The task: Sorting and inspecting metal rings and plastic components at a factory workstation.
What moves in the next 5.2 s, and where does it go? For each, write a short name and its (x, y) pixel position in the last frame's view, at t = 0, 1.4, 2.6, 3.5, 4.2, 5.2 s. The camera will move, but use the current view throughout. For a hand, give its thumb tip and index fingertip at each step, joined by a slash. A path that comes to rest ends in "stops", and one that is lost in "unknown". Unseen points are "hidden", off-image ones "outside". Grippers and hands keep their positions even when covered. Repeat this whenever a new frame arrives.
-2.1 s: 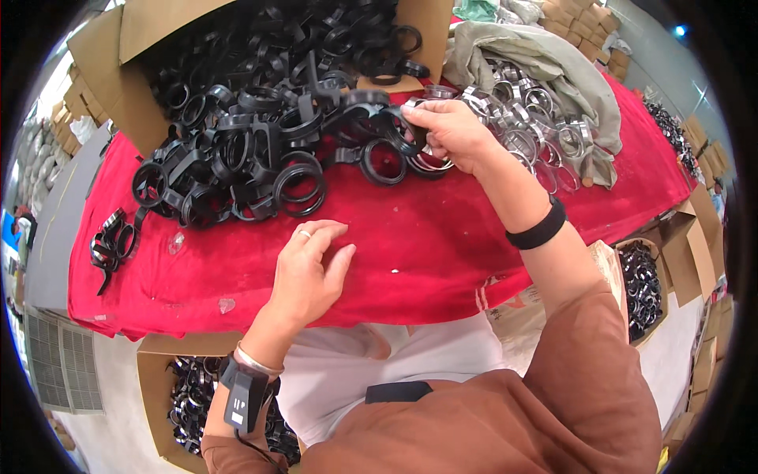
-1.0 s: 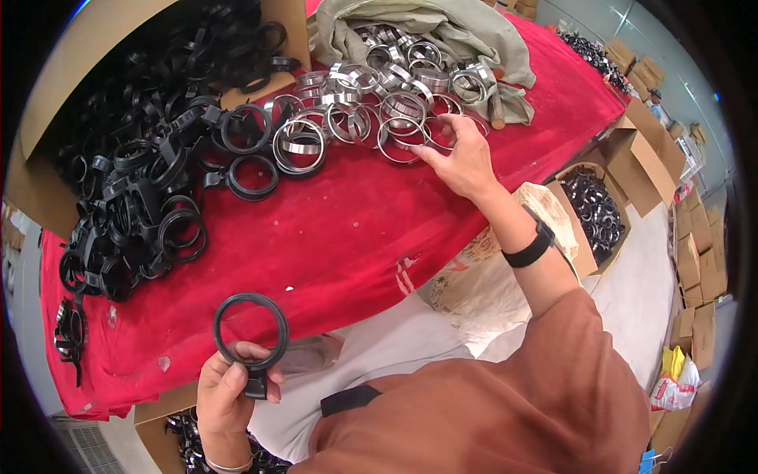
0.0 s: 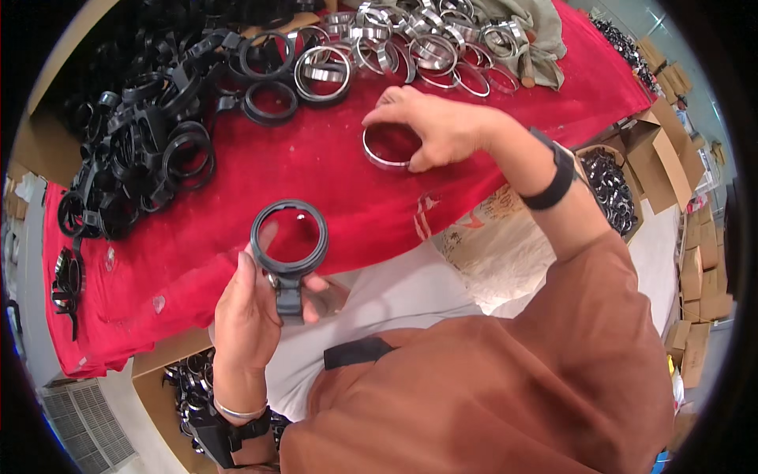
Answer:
black plastic ring with bracket: (289, 238) (267, 274) (74, 284) stops
shiny metal ring: (391, 143) (274, 268) (74, 284) stops
black plastic ring with bracket: hidden (55, 239) (77, 205) (218, 188) (271, 189) (233, 168)
shiny metal ring: (471, 79) (471, 79) (471, 79) (471, 79) (460, 83) (307, 191)
left hand: (238, 248)/(282, 229) (278, 279)/(277, 272) (66, 218)/(60, 225) (224, 218)/(239, 196) (300, 216)/(305, 208) (293, 190)/(277, 170)
right hand: (416, 160)/(367, 118) (281, 199)/(269, 199) (308, 246)/(295, 229) (361, 145)/(371, 104) (473, 130)/(468, 116) (351, 207)/(337, 144)

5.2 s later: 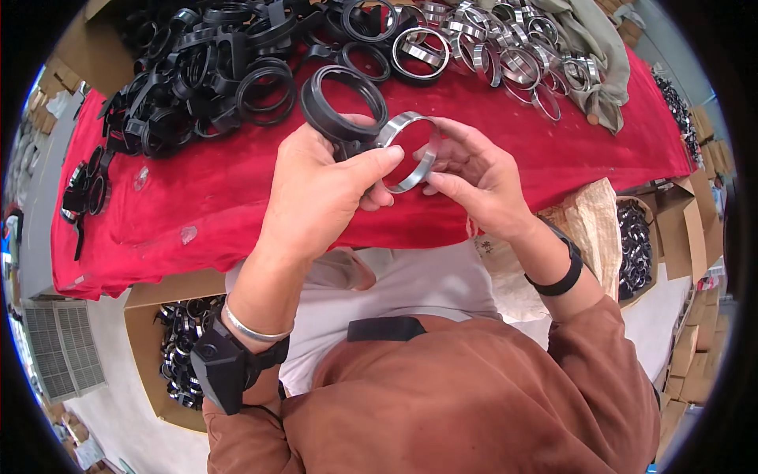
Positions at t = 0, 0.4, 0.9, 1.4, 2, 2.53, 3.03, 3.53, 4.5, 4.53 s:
black plastic ring with bracket: (345, 104) (346, 106) (348, 131) (324, 139) (108, 184) hidden hidden hidden (100, 192) (100, 192)
shiny metal ring: (406, 153) (401, 154) (369, 124) (334, 138) (108, 184) hidden hidden hidden (100, 192) (100, 192)
black plastic ring with bracket: hidden hidden hidden hidden hidden hidden (77, 161) (119, 198) (377, 166) (380, 168)
shiny metal ring: (546, 102) (546, 102) (546, 102) (546, 102) (546, 102) (546, 102) (546, 102) (538, 101) (524, 124) (517, 126)
left hand: (392, 147)/(373, 125) (387, 148)/(378, 129) (298, 123)/(324, 100) (334, 142)/(336, 129) (126, 196)/(114, 198) (114, 146)/(103, 137) (68, 163)/(64, 167) (110, 240)/(123, 210) (307, 191)/(339, 158) (312, 192)/(343, 161)
right hand: (432, 183)/(431, 120) (415, 190)/(396, 111) (385, 172)/(373, 82) (367, 110)/(352, 76) (357, 111)/(339, 125) (395, 177)/(385, 164) (469, 108)/(475, 104) (528, 105)/(556, 97) (516, 127)/(540, 108) (507, 128)/(533, 115)

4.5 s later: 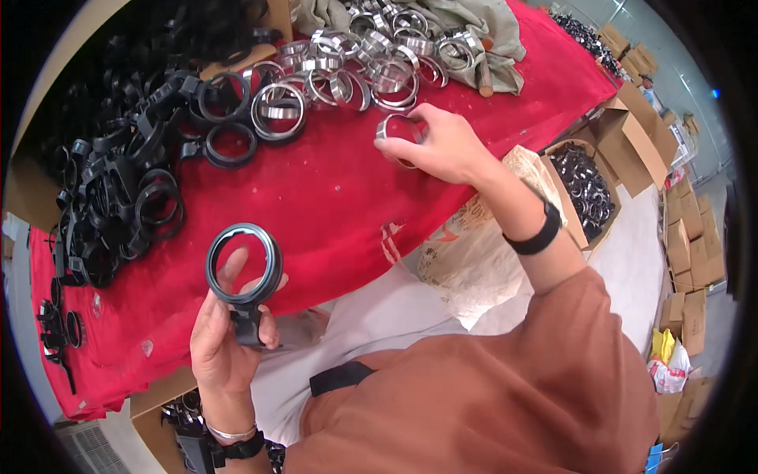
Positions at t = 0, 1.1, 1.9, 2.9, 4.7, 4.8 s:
black plastic ring with bracket: (244, 264) (254, 261) (105, 294) (58, 311) stops
shiny metal ring: (399, 140) (250, 262) (100, 297) (58, 311) stops
black plastic ring with bracket: (156, 206) (156, 206) (156, 206) (156, 206) (157, 182) (152, 187)
shiny metal ring: (278, 110) (278, 110) (278, 110) (278, 110) (221, 198) (215, 201)
left hand: (211, 295)/(237, 249) (230, 269)/(243, 233) (121, 318)/(108, 314) (126, 288)/(111, 276) (161, 197)/(190, 190) (152, 202)/(184, 200)
right hand: (384, 149)/(415, 120) (286, 282)/(245, 214) (203, 228)/(199, 221) unknown

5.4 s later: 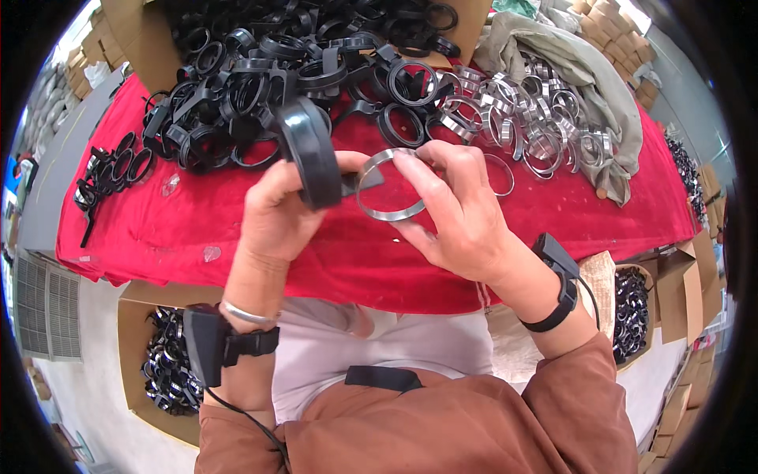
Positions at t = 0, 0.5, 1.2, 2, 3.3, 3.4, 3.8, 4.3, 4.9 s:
black plastic ring with bracket: (308, 153) (291, 188) (333, 206) (316, 220) (112, 188) stops
shiny metal ring: (392, 185) (413, 200) (364, 200) (323, 220) (112, 188) stops
shiny metal ring: (493, 175) (493, 175) (493, 175) (493, 175) (493, 175) (493, 175) (494, 175) (490, 188) (485, 195)
black plastic ring with bracket: hidden (301, 130) (301, 130) (301, 130) (329, 123) (325, 108) (329, 103) (366, 158) (378, 189)
left hand: (284, 163)/(337, 159) (253, 192)/(290, 199) (297, 206)/(322, 183) (311, 231)/(320, 202) (299, 147)/(289, 111) (297, 131)/(284, 110) (320, 137)/(326, 135) (329, 176)/(350, 178) (321, 186)/(360, 184)
right hand: (411, 217)/(402, 154) (407, 225)/(429, 171) (383, 235)/(366, 161) (361, 209)/(354, 197) (358, 114)/(348, 107) (422, 85)/(413, 69) (472, 191)/(510, 161) (493, 200)/(481, 153) (496, 221)/(469, 165)

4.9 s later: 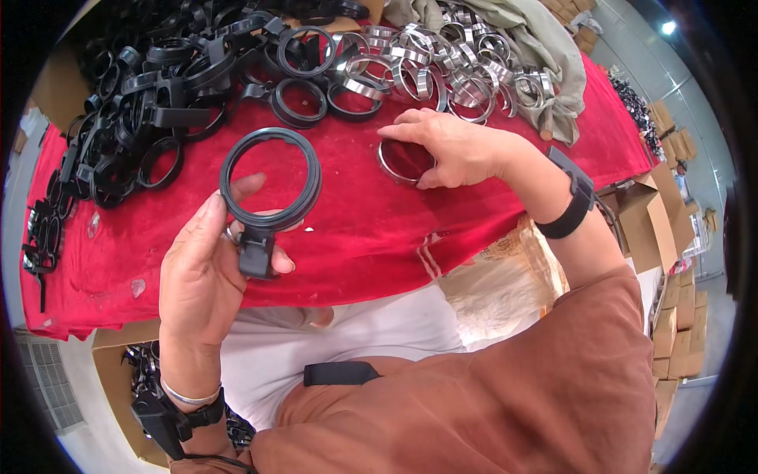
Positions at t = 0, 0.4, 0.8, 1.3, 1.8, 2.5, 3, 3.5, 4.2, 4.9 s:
shiny metal ring: (405, 158) (405, 159) (352, 164) (306, 194) (355, 247) (58, 225) stops
black plastic ring with bracket: (270, 179) (264, 174) (303, 185) (303, 194) (358, 245) (58, 225) stops
black plastic ring with bracket: (160, 162) (160, 162) (160, 162) (160, 162) (160, 162) (160, 162) (227, 245) (254, 85) (286, 87) (287, 100)
shiny metal ring: (362, 85) (362, 85) (362, 85) (362, 85) (362, 85) (362, 85) (362, 85) (361, 83) (354, 106) (351, 115)
left hand: (206, 193)/(256, 178) (202, 193)/(251, 175) (253, 191)/(293, 172) (271, 199)/(300, 175) (350, 256)/(341, 240) (74, 242)/(63, 228) (222, 263)/(197, 210) (284, 111)/(285, 85) (317, 118)/(309, 92) (307, 102)/(312, 103)
right hand: (427, 184)/(385, 128) (429, 177)/(399, 130) (384, 209)/(363, 106) (341, 227)/(294, 138) (351, 127)/(353, 191) (184, 206)/(167, 184) (230, 236)/(214, 215) (370, 102)/(375, 84) (392, 100)/(372, 97) (401, 107)/(377, 110)

